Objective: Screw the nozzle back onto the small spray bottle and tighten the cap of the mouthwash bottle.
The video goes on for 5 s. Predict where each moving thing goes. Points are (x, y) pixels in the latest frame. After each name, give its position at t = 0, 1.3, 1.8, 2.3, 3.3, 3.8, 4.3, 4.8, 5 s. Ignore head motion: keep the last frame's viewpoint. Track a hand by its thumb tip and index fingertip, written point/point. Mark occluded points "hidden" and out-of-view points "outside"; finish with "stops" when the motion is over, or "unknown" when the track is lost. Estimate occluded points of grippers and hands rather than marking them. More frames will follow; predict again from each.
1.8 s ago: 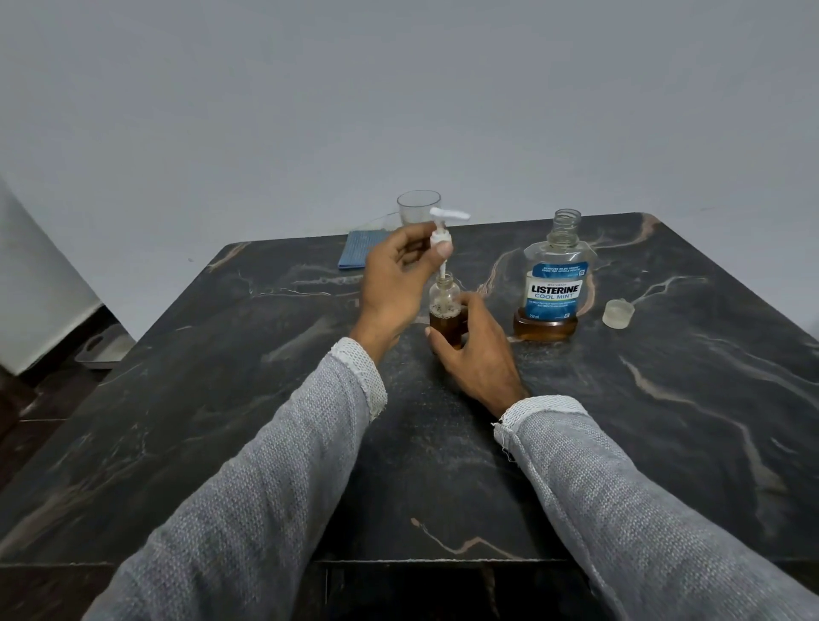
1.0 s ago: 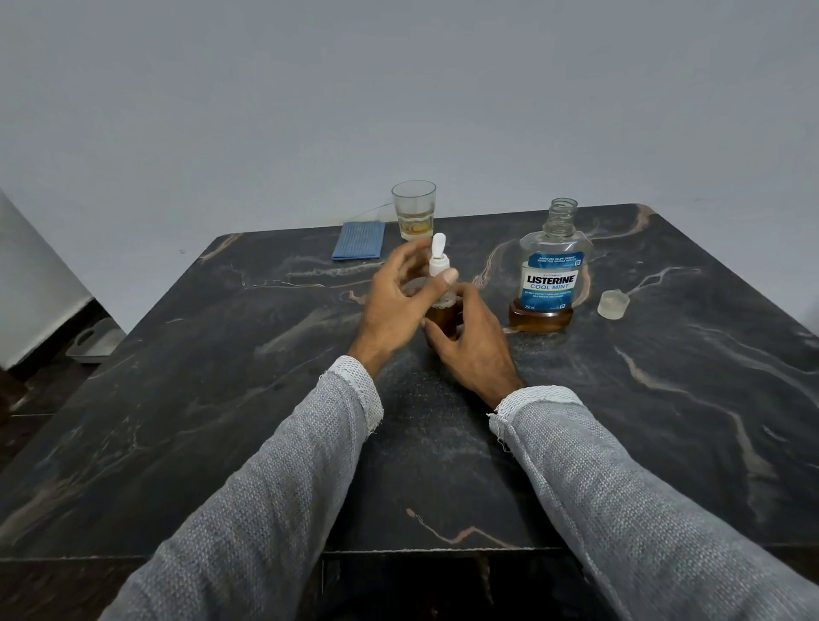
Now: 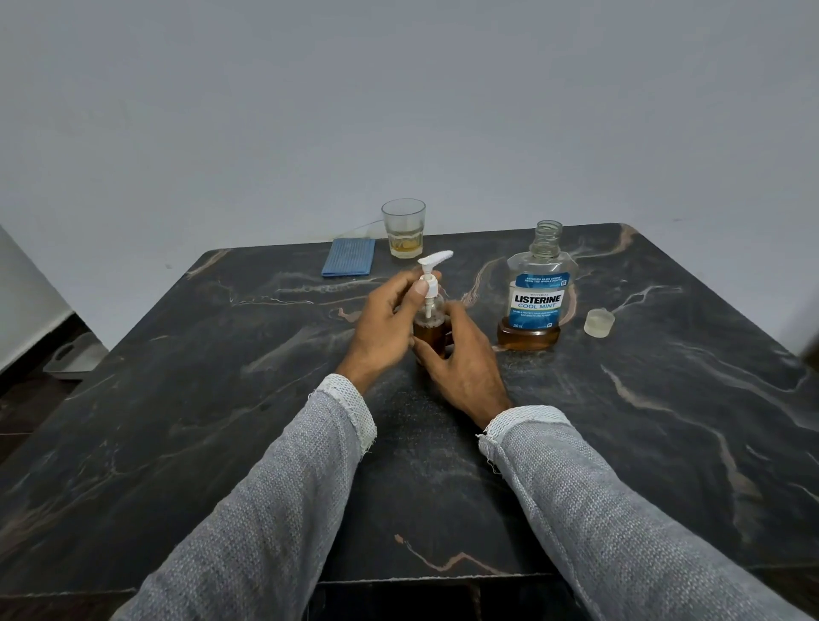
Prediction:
Listerine mouthwash bottle: (537, 297) (537, 297) (537, 297) (537, 297) (537, 297) (541, 300) (564, 316) stops
translucent mouthwash cap: (599, 323) (599, 323) (599, 323) (599, 323) (599, 323) (600, 332) (621, 329) (602, 231) (589, 247)
left hand: (422, 281)/(434, 273) (436, 291)/(441, 276) (436, 287)/(440, 277) (429, 297)/(431, 276) (526, 328)/(484, 288) (547, 326)/(527, 297) (563, 350)/(549, 314) stops
right hand: (410, 339)/(430, 311) (410, 338)/(428, 305) (412, 337)/(428, 305) (406, 342)/(428, 305) (596, 327)/(609, 310) (595, 333)/(593, 318) (606, 328)/(637, 302) (600, 240)/(583, 203) (586, 253)/(563, 224)

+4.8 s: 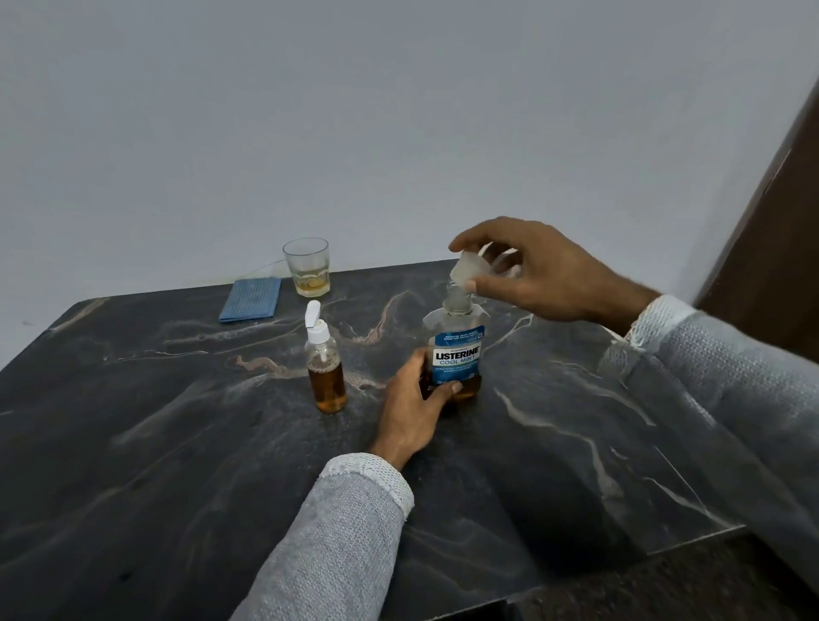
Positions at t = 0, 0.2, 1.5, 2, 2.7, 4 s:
translucent mouthwash cap: (470, 270) (462, 285) (458, 289) (455, 286) (456, 293) (459, 293)
right hand: (469, 279)/(452, 246) (459, 290)/(438, 265) (440, 291)/(447, 276) (432, 285)/(459, 276) (418, 278)/(460, 285) (433, 268)/(470, 297)

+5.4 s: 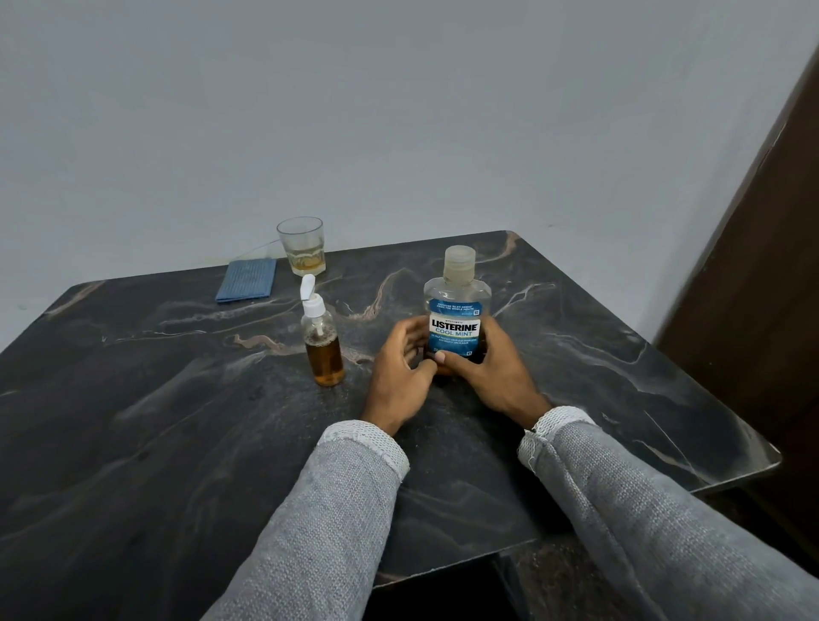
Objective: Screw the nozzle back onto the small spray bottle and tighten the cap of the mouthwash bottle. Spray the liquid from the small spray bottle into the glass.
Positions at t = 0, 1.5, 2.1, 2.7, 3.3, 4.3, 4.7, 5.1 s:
white pump nozzle: (311, 297) (311, 297) (310, 298) (328, 296) (353, 282) (355, 219) (359, 226) (364, 262)
small clear spray bottle: (322, 350) (322, 350) (320, 343) (339, 349) (358, 341) (363, 268) (373, 275) (385, 320)
Listerine mouthwash bottle: (456, 321) (560, 297) stops
translucent mouthwash cap: (459, 264) (577, 240) stops
clear drinking glass: (303, 246) (303, 246) (303, 246) (303, 246) (303, 246) (304, 243) (302, 251) (301, 292)
left hand: (430, 366)/(428, 319) (429, 363)/(433, 328) (348, 341)/(320, 346) (343, 340)/(324, 319) (341, 356)/(333, 317) (326, 247)/(273, 224) (323, 254)/(278, 228) (330, 303)/(279, 262)
right hand: (438, 356)/(456, 323) (530, 323)/(597, 296) (434, 364)/(456, 338) (352, 352)/(377, 313) (330, 315)/(349, 257) (332, 239)/(349, 197) (340, 242)/(355, 198) (345, 275)/(350, 240)

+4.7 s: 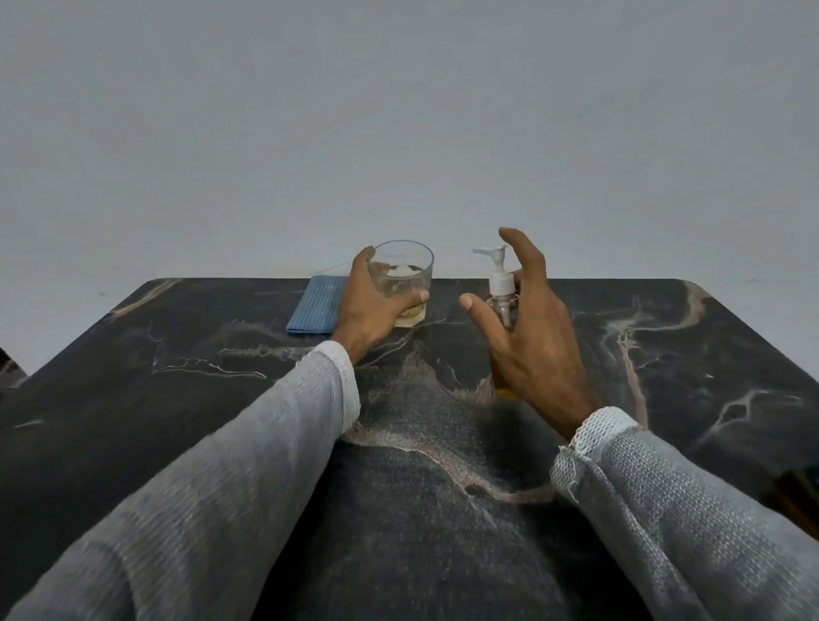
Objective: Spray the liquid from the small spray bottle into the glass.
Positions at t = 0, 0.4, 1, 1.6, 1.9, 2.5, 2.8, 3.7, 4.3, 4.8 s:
white pump nozzle: (500, 271) (517, 350) (470, 399) (464, 400) (429, 407) (476, 376) (462, 396) (524, 427) (539, 460) (565, 444)
small clear spray bottle: (503, 343) (530, 450) (503, 533) (496, 531) (470, 535) (503, 512) (496, 530) (502, 535) (515, 560) (542, 534)
clear drinking glass: (402, 283) (400, 369) (394, 422) stops
left hand: (429, 293)/(375, 247) (442, 399)/(373, 316) (449, 472)/(356, 370) (447, 468)/(354, 369) (439, 465)/(357, 370) (447, 466)/(354, 368) (445, 463)/(353, 367) (441, 460)/(351, 369) (438, 458)/(349, 369) (434, 471)/(352, 374)
right hand: (467, 294)/(504, 230) (482, 372)/(503, 314) (437, 425)/(438, 371) (436, 420)/(436, 387) (396, 422)/(396, 390) (448, 383)/(451, 360) (426, 400)/(436, 376) (456, 446)/(503, 382) (449, 543)/(529, 446) (514, 548)/(558, 459)

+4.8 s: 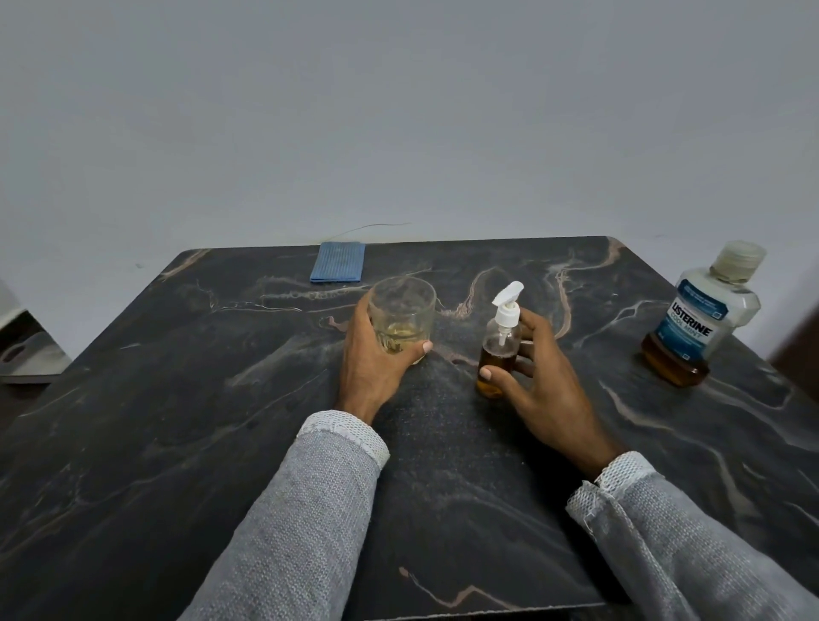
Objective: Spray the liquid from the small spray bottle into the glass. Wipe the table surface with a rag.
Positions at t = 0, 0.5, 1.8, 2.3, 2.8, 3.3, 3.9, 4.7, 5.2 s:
white pump nozzle: (508, 305) (512, 299) (474, 200) (468, 194) stops
small clear spray bottle: (498, 360) (501, 352) (469, 241) (463, 233) stops
clear drinking glass: (403, 318) (403, 316) (403, 238) stops
left hand: (432, 344)/(374, 292) (427, 353)/(385, 315) (420, 263)/(393, 243) (418, 257)/(386, 238) (417, 258)/(387, 239) (415, 257)/(385, 238) (412, 268)/(383, 246) (484, 364)/(458, 330) (546, 397)/(520, 359)
right hand: (483, 371)/(504, 312) (478, 375)/(514, 330) (456, 263)/(475, 243) (451, 255)/(470, 238) (450, 255)/(469, 239) (450, 256)/(469, 238) (453, 264)/(481, 230) (530, 333)/(535, 321) (708, 363)/(744, 367)

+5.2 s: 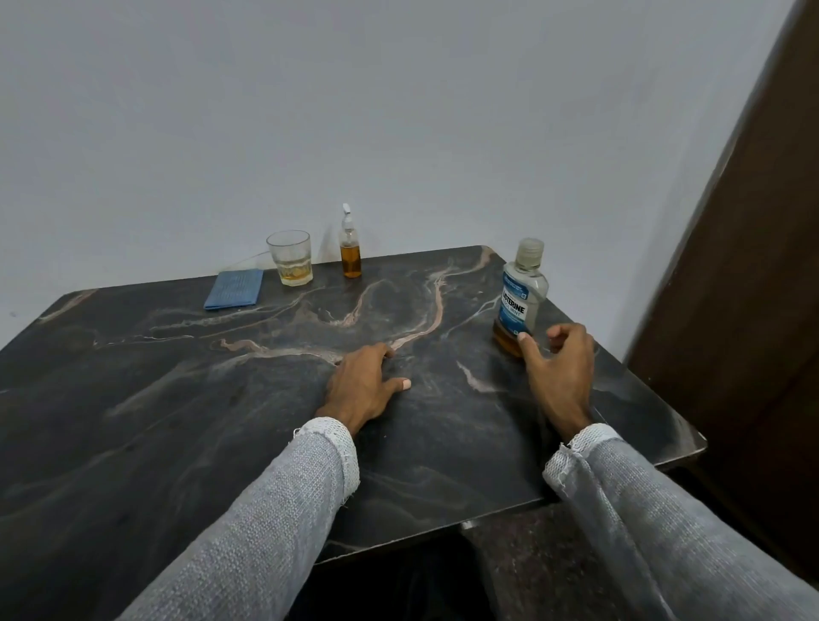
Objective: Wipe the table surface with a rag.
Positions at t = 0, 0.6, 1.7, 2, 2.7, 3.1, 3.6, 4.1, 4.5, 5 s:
Listerine mouthwash bottle: (518, 306) (481, 307) (412, 257) (403, 241) stops
translucent mouthwash cap: (530, 252) (488, 257) (411, 216) (401, 202) stops
folded blue rag: (235, 289) (235, 289) (235, 289) (235, 289) (235, 289) (235, 289) (235, 289) (235, 289) (231, 288) (292, 316)
left hand: (410, 380)/(391, 352) (411, 381)/(399, 360) (343, 325)/(321, 308) (343, 319)/(324, 295) (341, 321)/(325, 292) (342, 321)/(323, 294) (279, 353)/(264, 330) (244, 362)/(226, 343) stops
right hand: (523, 333)/(548, 333) (475, 337)/(490, 307) (388, 281)/(421, 260) (381, 264)/(412, 245) (383, 259)/(413, 240) (382, 261)/(428, 234) (320, 291)/(344, 270) (238, 302)/(241, 287) (249, 297)/(244, 285) (318, 315)/(315, 313)

